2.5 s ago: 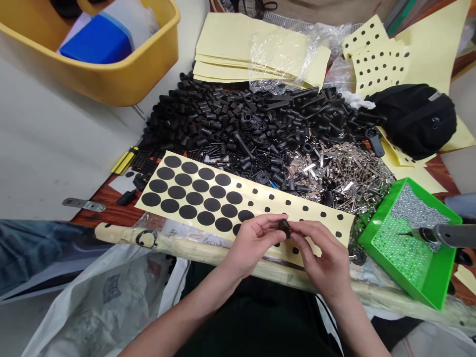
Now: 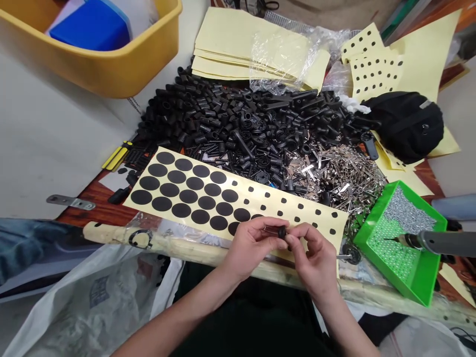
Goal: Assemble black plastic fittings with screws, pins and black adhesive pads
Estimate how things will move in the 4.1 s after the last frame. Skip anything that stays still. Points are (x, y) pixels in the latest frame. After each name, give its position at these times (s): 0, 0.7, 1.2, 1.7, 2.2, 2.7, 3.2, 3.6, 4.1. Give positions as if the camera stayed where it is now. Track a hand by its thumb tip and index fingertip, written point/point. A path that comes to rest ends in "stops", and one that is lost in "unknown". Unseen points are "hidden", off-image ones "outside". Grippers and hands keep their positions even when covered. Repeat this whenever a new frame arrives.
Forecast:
left hand: (288, 243)/(288, 224) (283, 237)/(282, 221) (280, 236)/(282, 221) (282, 239)/(284, 223) (286, 245)/(289, 228) (284, 241)/(288, 226) stops

